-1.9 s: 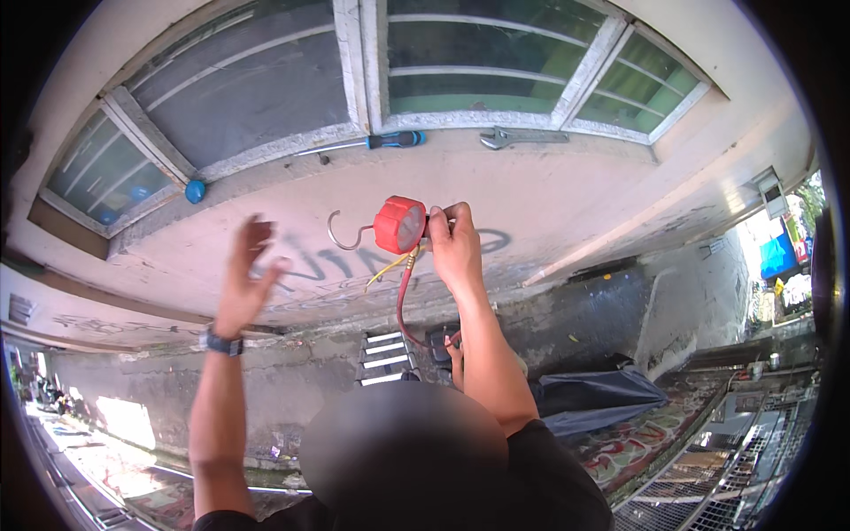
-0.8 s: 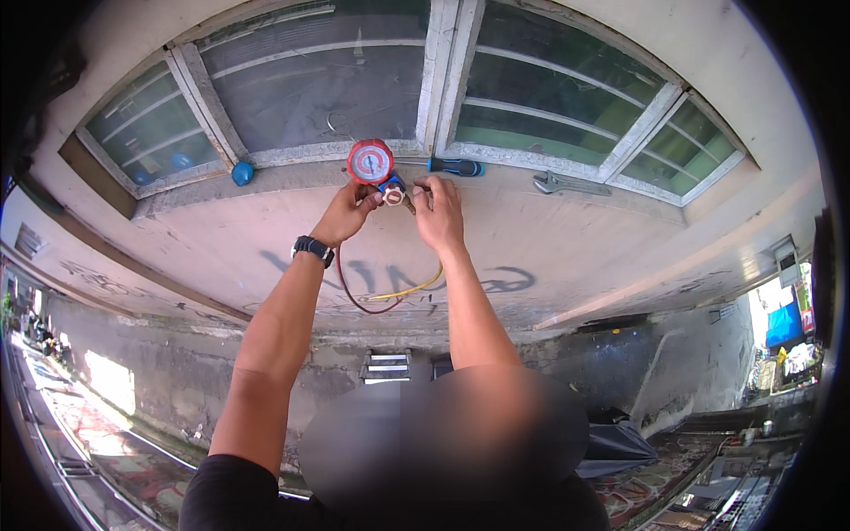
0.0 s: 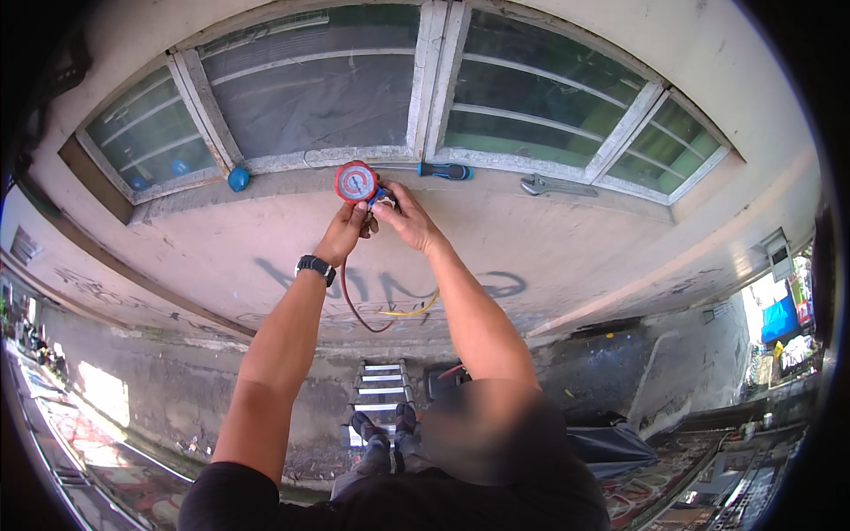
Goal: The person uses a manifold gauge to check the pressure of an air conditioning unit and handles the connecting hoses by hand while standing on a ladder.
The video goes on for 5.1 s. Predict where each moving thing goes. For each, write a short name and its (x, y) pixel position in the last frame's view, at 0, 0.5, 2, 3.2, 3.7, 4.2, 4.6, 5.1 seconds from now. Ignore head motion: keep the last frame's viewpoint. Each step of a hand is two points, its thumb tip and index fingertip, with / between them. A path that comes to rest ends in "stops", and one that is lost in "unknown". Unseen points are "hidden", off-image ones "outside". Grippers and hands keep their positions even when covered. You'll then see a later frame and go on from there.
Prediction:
red manifold gauge with hook and yellow hose: (357, 185) (363, 190) (328, 227) (279, 220) (280, 194) (274, 188) (293, 232) (351, 308)
red charging hose: (349, 303) (350, 314) (353, 328) (428, 386) (439, 373) (494, 370) (437, 335) (384, 360)
left hand: (367, 202)/(373, 206) (376, 220)/(372, 222) (327, 247)/(353, 245) (272, 228)/(298, 240) (274, 201)/(291, 208) (272, 198)/(292, 203) (285, 245)/(315, 246) (339, 316)/(364, 330)
right hand: (378, 204)/(381, 185) (383, 211)/(381, 191) (358, 256)/(344, 241) (480, 354)/(475, 356) (504, 364)/(501, 363) (565, 391)/(563, 392) (430, 338)/(430, 334) (450, 359)/(447, 360)

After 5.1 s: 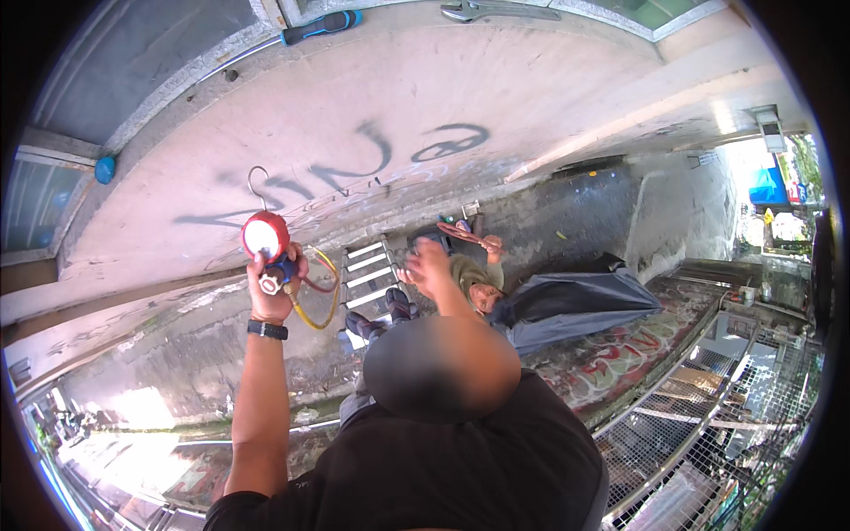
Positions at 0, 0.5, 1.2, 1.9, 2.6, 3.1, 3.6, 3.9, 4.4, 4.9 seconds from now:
red manifold gauge with hook and yellow hose: (266, 239) (267, 278) (308, 270) (206, 331) hidden outside (119, 472) (105, 472) (163, 454) (144, 389)
red charging hose: (325, 285) (331, 324) (367, 326) (309, 399) outside outside (227, 507) (200, 498) (224, 496) (246, 446)
red charging hose: (462, 234) (461, 253) (375, 328) (276, 336) (171, 529) hidden hidden hidden (140, 481) (120, 498)
left hand: (254, 257)/(291, 257) (244, 289)/(287, 305) (294, 282)/(327, 288) (193, 349)/(238, 355) unknown
right hand: (417, 243)/(415, 244) (498, 249)/(486, 248) (446, 281)/(442, 293) (398, 282)/(418, 251) unknown

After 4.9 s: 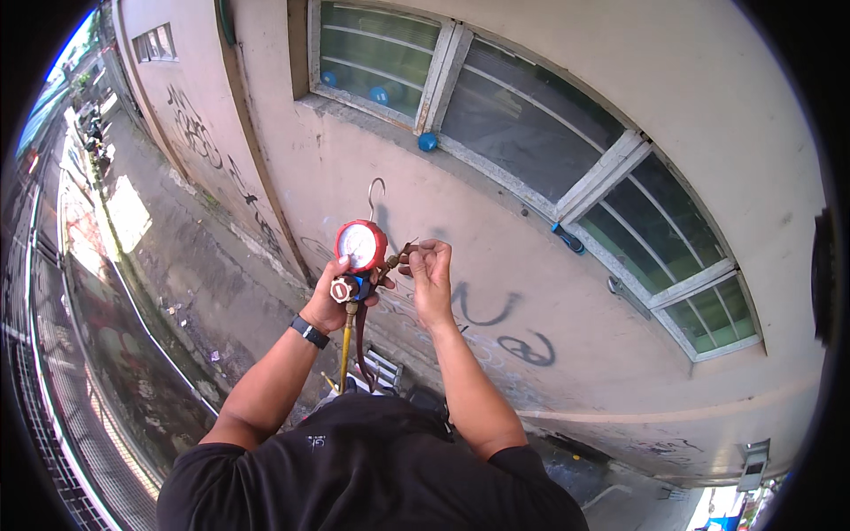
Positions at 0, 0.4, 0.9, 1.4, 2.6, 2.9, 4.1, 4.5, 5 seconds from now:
red manifold gauge with hook and yellow hose: (360, 247) (366, 254) (382, 266) (387, 269) (382, 271) (386, 269) (397, 266) (398, 271) (386, 274)
red charging hose: (361, 348) (374, 358) (364, 343) (355, 358) (363, 358) (362, 358) (362, 356) (363, 359) (380, 357)
red charging hose: (405, 252) (413, 353) (405, 282) (410, 281) (414, 274) (421, 273) (425, 272) (433, 265) (428, 266)
left hand: (345, 256)/(376, 263) (350, 260)/(380, 272) (360, 265)/(387, 294) (363, 270)/(387, 298) (353, 263)/(380, 302) (357, 262)/(384, 301) (374, 265)/(396, 296) (375, 266)/(395, 302) (360, 263)/(384, 307)
right hand: (417, 250)/(420, 243) (398, 263)/(399, 269) (405, 272)/(401, 277) (410, 274)/(406, 275) (410, 283)/(412, 265) (421, 281)/(421, 258) (421, 273)/(419, 263) (432, 263)/(436, 253) (433, 268)/(433, 260)

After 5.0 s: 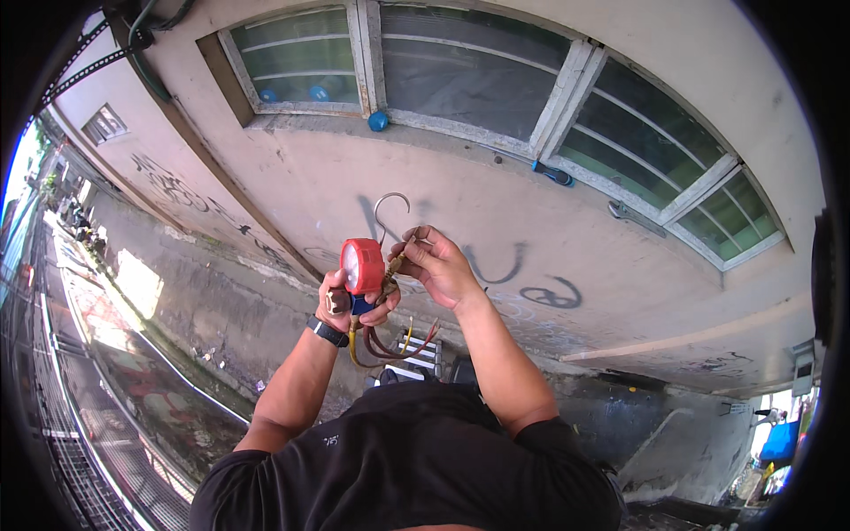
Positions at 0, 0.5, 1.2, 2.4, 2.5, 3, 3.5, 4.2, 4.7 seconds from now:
red manifold gauge with hook and yellow hose: (361, 267) (375, 262) (387, 264) (390, 255) (389, 256) (396, 258) (400, 262) (395, 260) (425, 254)
red charging hose: (379, 350) (380, 340) (384, 340) (397, 342) (397, 342) (401, 343) (400, 344) (406, 351) (421, 350)
red charging hose: (402, 246) (410, 243) (419, 250) (424, 239) (424, 247) (429, 243) (433, 248) (418, 350) (423, 345)
left hand: (332, 264)/(369, 299) (348, 262)/(381, 290) (361, 264)/(411, 264) (362, 255)/(414, 254) (363, 255)/(414, 254) (370, 257)/(420, 257) (374, 262)/(423, 256) (375, 262)/(417, 257) (408, 251)/(441, 269)
right hand: (409, 246)/(408, 238) (416, 243)/(413, 242) (416, 244)/(416, 248) (429, 243)/(423, 238) (424, 246)/(420, 239) (432, 246)/(429, 240) (432, 247)/(429, 239) (427, 252)/(427, 246) (464, 257)/(463, 255)

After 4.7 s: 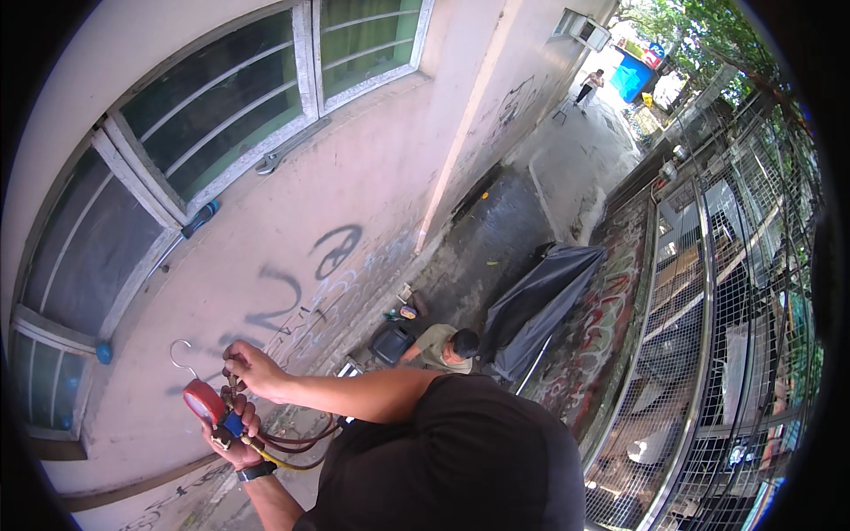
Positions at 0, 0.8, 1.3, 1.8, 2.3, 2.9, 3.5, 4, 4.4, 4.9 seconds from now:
red manifold gauge with hook and yellow hose: (206, 402) (200, 407) (192, 398) (183, 387) (185, 396) (198, 398) (186, 409) (159, 419) (161, 435) (183, 447)
red charging hose: (292, 445) (279, 425) (271, 417) (256, 402) (258, 409) (308, 390) (214, 398) (263, 435) (219, 425) (216, 416)
red charging hose: (292, 437) (357, 330) (392, 313) (415, 316) (401, 321) (373, 321) hidden hidden hidden hidden
left hand: (198, 417)/(226, 393) (198, 422)/(220, 409) (189, 415)/(208, 381) (181, 404)/(200, 367) (184, 414)/(200, 376) (195, 415)/(208, 390) (188, 431)/(199, 394) (164, 442)/(172, 411) (182, 436)/(167, 416) (205, 444)/(164, 424)
right hand: (226, 362)/(225, 359) (354, 262)/(350, 262) (395, 289)/(392, 289) (422, 295)/(420, 294) (411, 311)/(417, 307) (342, 353)/(343, 349) (230, 413)/(211, 384) (208, 420)/(204, 408) (213, 438)/(212, 427) (207, 426)/(207, 412)

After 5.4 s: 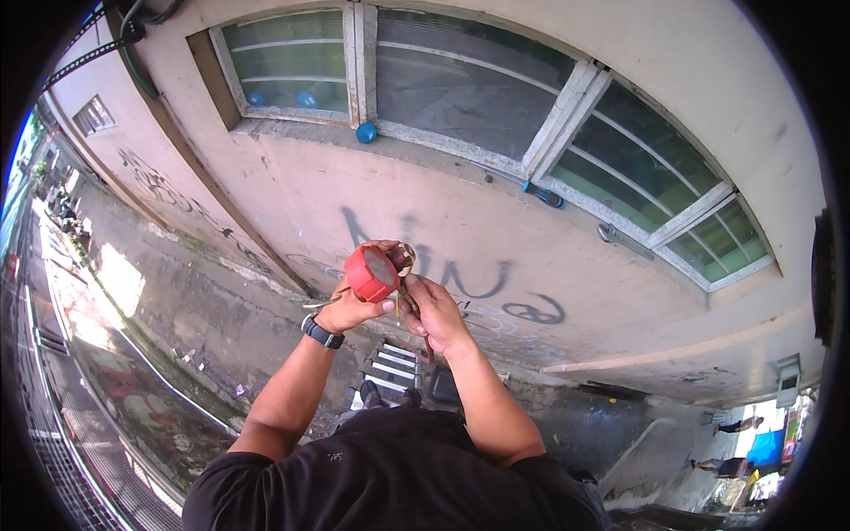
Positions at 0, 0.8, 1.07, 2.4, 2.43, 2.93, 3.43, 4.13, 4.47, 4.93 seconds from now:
red manifold gauge with hook and yellow hose: (372, 272) (363, 272) (367, 274) (342, 247) (342, 248) (364, 242) (366, 238) (360, 233) (363, 230) (367, 230)
red charging hose: (422, 332) (412, 361) (409, 356) (378, 354) (379, 353) (383, 341) (375, 339) (352, 338) (364, 327) (372, 333)
left hand: (394, 307)/(385, 247) (378, 306)/(382, 245) (377, 307)/(385, 252) (348, 274)/(367, 221) (350, 275)/(368, 224) (365, 260)/(396, 232) (375, 260)/(408, 228) (351, 246)/(397, 220) (364, 244)/(404, 214) (368, 241)/(403, 210)
right hand: (410, 276)/(402, 292) (397, 280)/(389, 293) (390, 294)/(388, 297) (381, 274)/(369, 283) (381, 273)/(371, 281) (391, 271)/(377, 278) (394, 275)/(380, 280) (392, 273)/(371, 276) (390, 269)/(376, 272) (394, 265)/(382, 268)

